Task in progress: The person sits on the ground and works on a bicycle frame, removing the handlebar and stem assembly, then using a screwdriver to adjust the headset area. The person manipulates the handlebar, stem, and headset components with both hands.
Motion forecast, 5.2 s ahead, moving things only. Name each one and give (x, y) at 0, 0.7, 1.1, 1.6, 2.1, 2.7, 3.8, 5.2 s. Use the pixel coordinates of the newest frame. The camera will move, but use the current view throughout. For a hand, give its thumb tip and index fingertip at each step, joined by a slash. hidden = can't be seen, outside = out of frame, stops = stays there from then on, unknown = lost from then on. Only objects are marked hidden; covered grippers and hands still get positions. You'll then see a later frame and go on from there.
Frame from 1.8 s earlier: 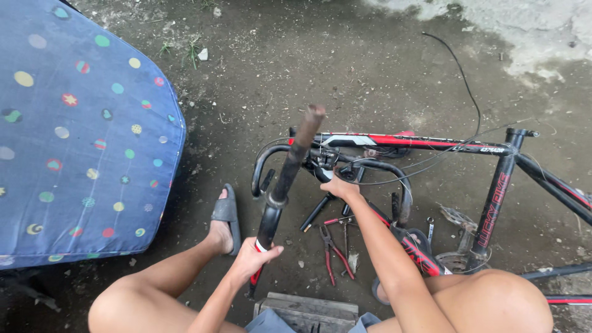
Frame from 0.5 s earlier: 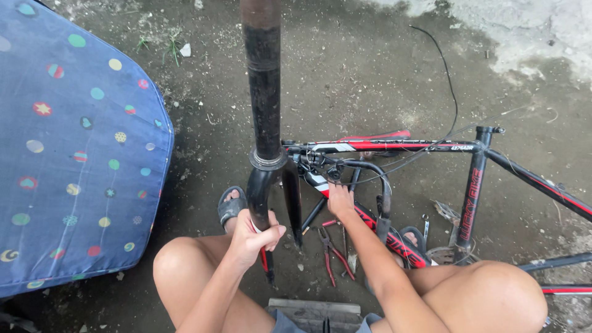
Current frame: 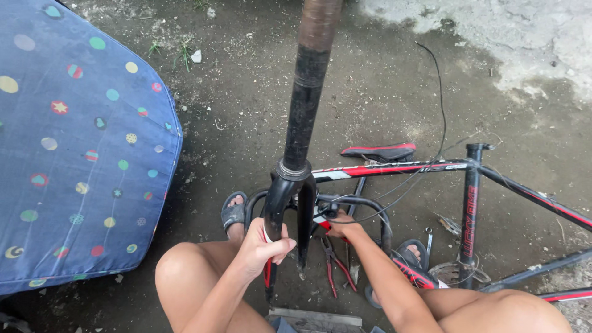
black bicycle fork with rusty steerer tube: (293, 173) (277, 174) (296, 180) (303, 182) (292, 181) (279, 187) (282, 147) (288, 235)
black and red bicycle frame: (470, 213) (453, 210) stops
black drop handlebar: (324, 199) (327, 184) stops
black quill stem: (315, 230) (315, 230) (315, 230) (315, 230) (315, 230) hidden (358, 237) (332, 222)
left hand: (290, 243)/(278, 250) (286, 247)/(279, 252) (299, 248)/(294, 254) (310, 247)/(304, 253) (306, 245)/(299, 248) (296, 241)/(288, 247) (285, 225)/(280, 230) (311, 256)/(307, 252)
right hand: (328, 234)/(321, 212) (333, 237)/(335, 208) (340, 231)/(346, 232) outside outside (302, 244)/(306, 226) (367, 270)/(363, 257) (308, 255)/(315, 245)

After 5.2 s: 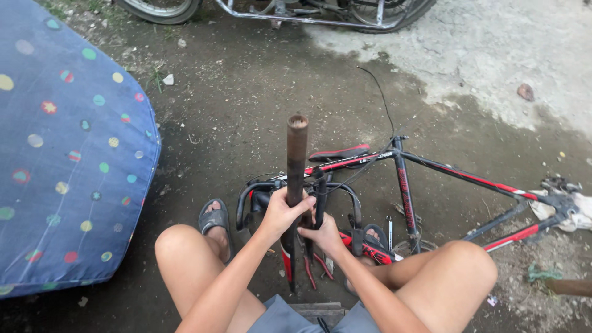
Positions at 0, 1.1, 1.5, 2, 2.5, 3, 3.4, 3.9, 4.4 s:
black bicycle fork with rusty steerer tube: (294, 190) (307, 214) (311, 217) (309, 220) (310, 219) (311, 219) (303, 207) (276, 204) (288, 211)
black quill stem: (320, 199) (388, 181) (389, 161) (390, 171) (399, 163) (403, 175) (394, 180) (313, 257) (290, 274)
left hand: (315, 203)/(309, 203) (318, 223)/(311, 220) (320, 227)/(315, 223) (320, 229)/(316, 220) (320, 228)/(316, 219) (319, 226)/(315, 217) (314, 217)/(306, 213) (297, 203)/(289, 210) (306, 211)/(297, 214)
right hand: (300, 231)/(306, 222) (406, 178)/(433, 172) (395, 161)/(428, 167) (396, 168)/(422, 173) (409, 166)/(432, 166) (410, 168)/(428, 162) (417, 177)/(425, 183) (315, 249)/(321, 256) (357, 209)/(360, 204)

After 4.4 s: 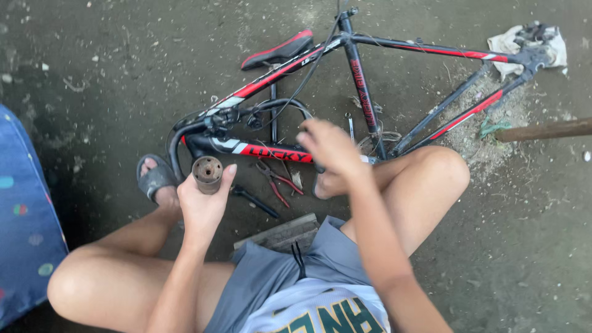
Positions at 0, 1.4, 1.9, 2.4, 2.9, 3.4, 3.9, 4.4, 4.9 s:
black bicycle fork with rusty steerer tube: (208, 178) (233, 169) (199, 188) (206, 189) (195, 204) (198, 188) (200, 187) (224, 177) (238, 196)
black-handled screwdriver: hidden hidden hidden hidden hidden hidden (285, 170) (283, 164) (328, 141)
left hand: (232, 169)/(223, 175) (257, 166)/(244, 164) (227, 170)/(220, 176) (234, 177)/(219, 174) (222, 182)/(214, 177) (219, 176)/(216, 169) (224, 170)/(218, 168) (244, 181)/(234, 170) (250, 205)/(241, 195)
right hand: (301, 138)/(305, 126) (278, 134)/(275, 120) (245, 138)/(239, 129) (276, 173)/(280, 173) (260, 189)/(272, 161) (278, 153)/(290, 135) (291, 161)/(292, 156) (279, 168)/(280, 156) (369, 131)/(369, 94)

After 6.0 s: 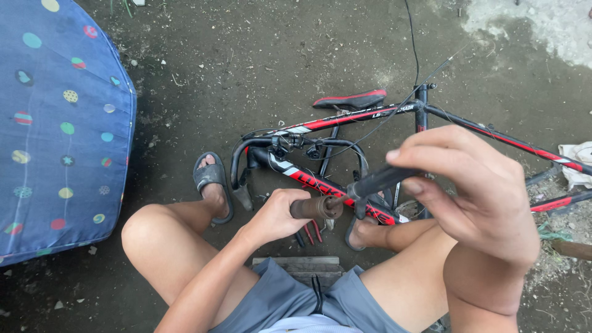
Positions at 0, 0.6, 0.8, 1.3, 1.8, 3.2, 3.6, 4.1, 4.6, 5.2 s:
black-handled screwdriver: (372, 184) (388, 200) (381, 206) (386, 204) (380, 214) (380, 197) (379, 187) (380, 186) (382, 194) (385, 196)
left hand: (311, 220)/(306, 211) (316, 219)/(309, 213) (313, 219)/(307, 212) (313, 219)/(308, 213) (313, 220)/(309, 214) (317, 219)/(311, 213) (321, 219)/(319, 210) (317, 217)/(316, 209) stops
right hand: (408, 186)/(412, 160) (405, 214)/(399, 181) (402, 226)/(410, 189) (416, 229)/(418, 186) (430, 248)/(415, 213) (393, 217)/(392, 171) (372, 178)/(388, 152) (376, 200)/(392, 163) (377, 192)/(395, 161) (377, 204)/(390, 173)

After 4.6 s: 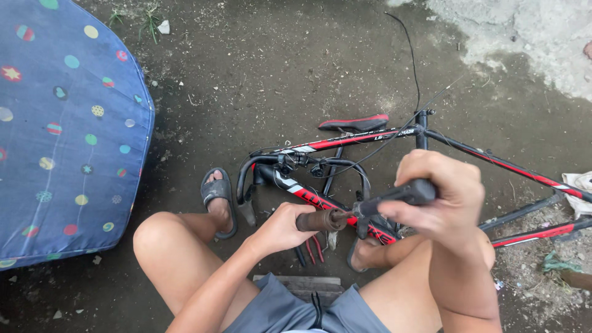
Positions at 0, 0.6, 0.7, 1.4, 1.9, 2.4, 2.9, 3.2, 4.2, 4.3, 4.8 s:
black-handled screwdriver: (381, 203) (384, 204) (383, 203) (389, 219) (387, 219) (385, 218) (396, 210) (393, 222) (382, 212) (382, 211) (380, 217)
right hand: (376, 201)/(392, 173) (376, 212)/(388, 183) (382, 221)/(388, 184) (416, 232)/(399, 200) (404, 235)/(393, 201) (404, 226)/(398, 198) (402, 221)/(413, 192) (394, 236)/(405, 205) (388, 230)/(405, 204) (389, 229)/(403, 201) (396, 237)/(391, 211)

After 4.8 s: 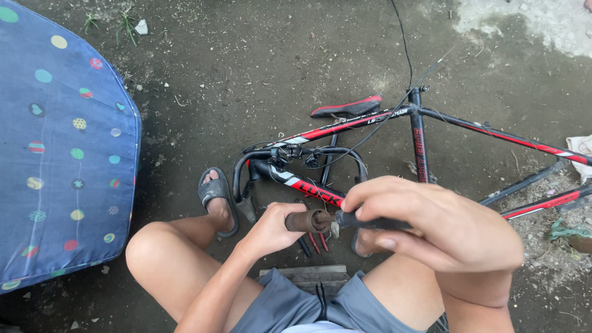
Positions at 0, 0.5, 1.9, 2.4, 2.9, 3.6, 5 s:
black-handled screwdriver: (361, 220) (370, 223) (377, 206) (367, 219) (359, 211) (364, 200) (364, 202)
right hand: (379, 241)/(372, 213) (408, 241)/(394, 207) (379, 223)/(396, 183) (369, 246)/(396, 195) (380, 228)/(394, 191) (365, 216)/(370, 171) (358, 226)/(372, 176)

